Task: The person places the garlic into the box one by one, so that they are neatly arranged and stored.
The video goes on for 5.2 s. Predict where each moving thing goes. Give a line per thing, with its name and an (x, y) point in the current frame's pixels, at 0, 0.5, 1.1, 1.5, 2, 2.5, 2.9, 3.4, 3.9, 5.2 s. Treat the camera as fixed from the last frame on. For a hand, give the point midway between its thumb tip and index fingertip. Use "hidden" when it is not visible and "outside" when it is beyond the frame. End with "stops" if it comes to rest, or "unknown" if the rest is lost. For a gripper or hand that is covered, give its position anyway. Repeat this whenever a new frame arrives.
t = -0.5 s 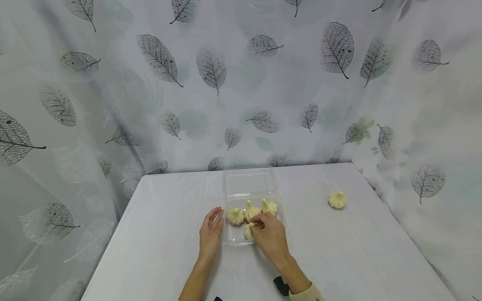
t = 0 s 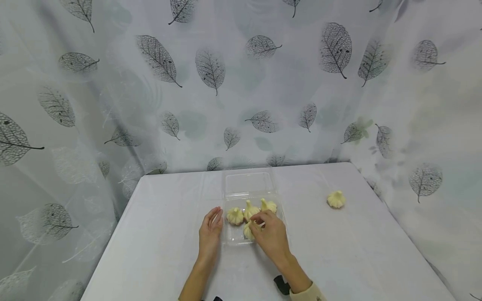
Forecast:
right hand: (253, 223) (259, 218) (273, 209) (283, 203) (297, 195) (310, 192) (322, 190) (337, 190) (343, 191) (339, 193)

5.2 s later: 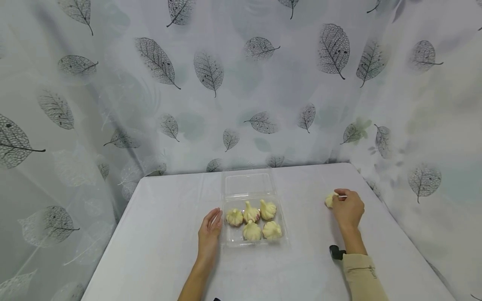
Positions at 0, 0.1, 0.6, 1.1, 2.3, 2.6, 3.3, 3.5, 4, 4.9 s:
garlic bulb: (331, 201) (328, 202) (324, 200) (313, 198) (291, 201) (285, 203) (277, 205) (275, 205) (266, 207) (251, 212)
right hand: (338, 193) (338, 193) (334, 191) (323, 190) (300, 193) (294, 194) (285, 196) (283, 196) (274, 199) (257, 204)

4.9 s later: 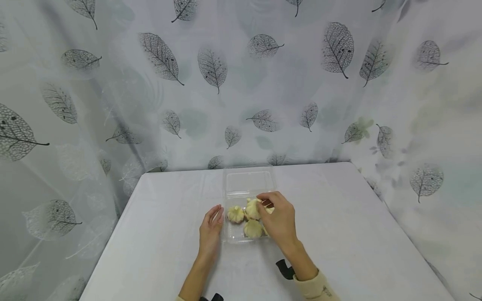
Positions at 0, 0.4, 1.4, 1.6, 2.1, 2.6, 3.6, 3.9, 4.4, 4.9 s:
garlic bulb: (254, 209) (248, 212) (235, 221) (234, 222) (231, 228) (231, 230) (235, 229) stops
left hand: (222, 212) (222, 212) (222, 212) (222, 212) (223, 212) (222, 212) (222, 211) (222, 206) (224, 196) (226, 192)
right hand: (260, 201) (254, 204) (240, 213) (238, 215) (236, 220) (235, 223) (242, 217) (260, 205) (282, 192) (285, 190)

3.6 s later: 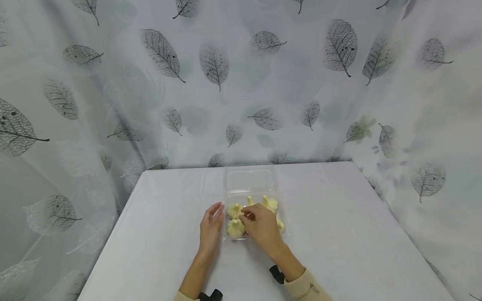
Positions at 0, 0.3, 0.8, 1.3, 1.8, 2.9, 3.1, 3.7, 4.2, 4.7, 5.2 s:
clear plastic box with hinged lid: (252, 203) (252, 203) (252, 203) (252, 203) (253, 202) (254, 197) (254, 197) (253, 200) (254, 211) stops
left hand: (223, 209) (223, 204) (225, 194) (226, 190) (228, 189) (228, 188) (228, 189) (227, 190) (227, 190) (228, 192) (225, 193)
right hand: (243, 215) (260, 203) (283, 190) (286, 189) (281, 190) (281, 188) (281, 189) (282, 188) (284, 192) stops

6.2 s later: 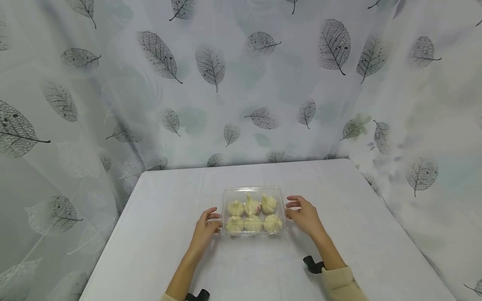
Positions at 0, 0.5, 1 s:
left hand: (220, 215) (223, 226) (226, 233)
right hand: (289, 204) (290, 218) (291, 228)

